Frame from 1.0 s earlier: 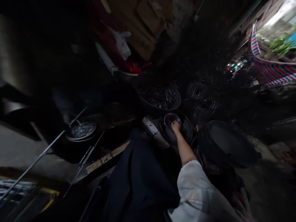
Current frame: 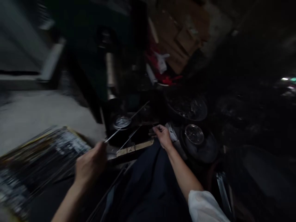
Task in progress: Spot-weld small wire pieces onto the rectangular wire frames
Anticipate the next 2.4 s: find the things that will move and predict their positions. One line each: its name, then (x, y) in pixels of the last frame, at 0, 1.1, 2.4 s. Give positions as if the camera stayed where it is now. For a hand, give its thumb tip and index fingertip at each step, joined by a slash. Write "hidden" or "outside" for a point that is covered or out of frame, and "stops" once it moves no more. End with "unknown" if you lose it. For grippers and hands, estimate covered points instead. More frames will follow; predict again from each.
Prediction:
rectangular wire frame: hidden (120, 121) (127, 113)
small bent wire piece: (156, 128) (117, 126) (124, 118)
right hand: (154, 127)/(153, 129) (117, 125)/(120, 126) (125, 116)/(126, 121)

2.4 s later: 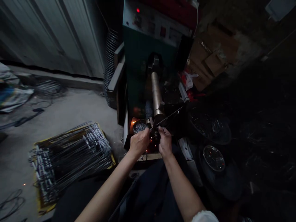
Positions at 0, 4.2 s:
right hand: (159, 128)/(157, 131) (194, 200)/(198, 182)

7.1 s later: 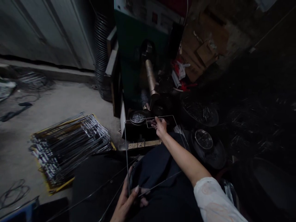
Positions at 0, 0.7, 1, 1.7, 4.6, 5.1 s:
U-shaped wire piece: (152, 123) (156, 119) (156, 118) (156, 116) hidden hidden
right hand: (155, 116)/(158, 118) (159, 112)/(162, 114) (160, 111)/(163, 113) (159, 109)/(162, 111) (173, 114)/(173, 112) (198, 152)/(200, 152)

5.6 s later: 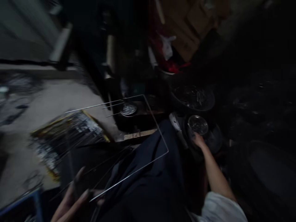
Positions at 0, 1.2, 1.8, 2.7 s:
rectangular wire frame: (118, 142) (120, 132) (121, 127) (115, 115)
U-shaped wire piece: (115, 110) (112, 102) (115, 96) (109, 85)
straight wire rod: hidden (127, 132) (129, 127) (127, 117)
left hand: (89, 192)/(80, 173) (89, 175)/(87, 157) (92, 164)/(91, 149) (93, 147)/(88, 134)
right hand: (193, 139)/(191, 135) (140, 161)/(127, 144) (142, 154)/(128, 138) (137, 139)/(128, 124)

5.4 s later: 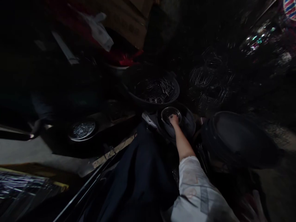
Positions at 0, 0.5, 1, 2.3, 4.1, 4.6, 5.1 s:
rectangular wire frame: hidden hidden (78, 171) outside hidden hidden (43, 165)
small bent wire piece: hidden (170, 118) (160, 116) (36, 157) hidden hidden hidden
right hand: (170, 119)/(169, 118) (168, 117)/(169, 117) (156, 114)/(156, 113) (28, 153)/(47, 148) (127, 125)/(128, 125) unknown

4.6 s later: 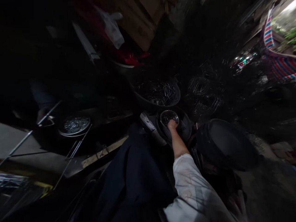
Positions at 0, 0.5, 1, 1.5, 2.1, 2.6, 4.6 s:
rectangular wire frame: hidden (47, 156) (50, 144) (45, 139) (41, 131) (45, 128) hidden
small bent wire piece: hidden (152, 121) (44, 158) (38, 149) (39, 138) (48, 135) hidden

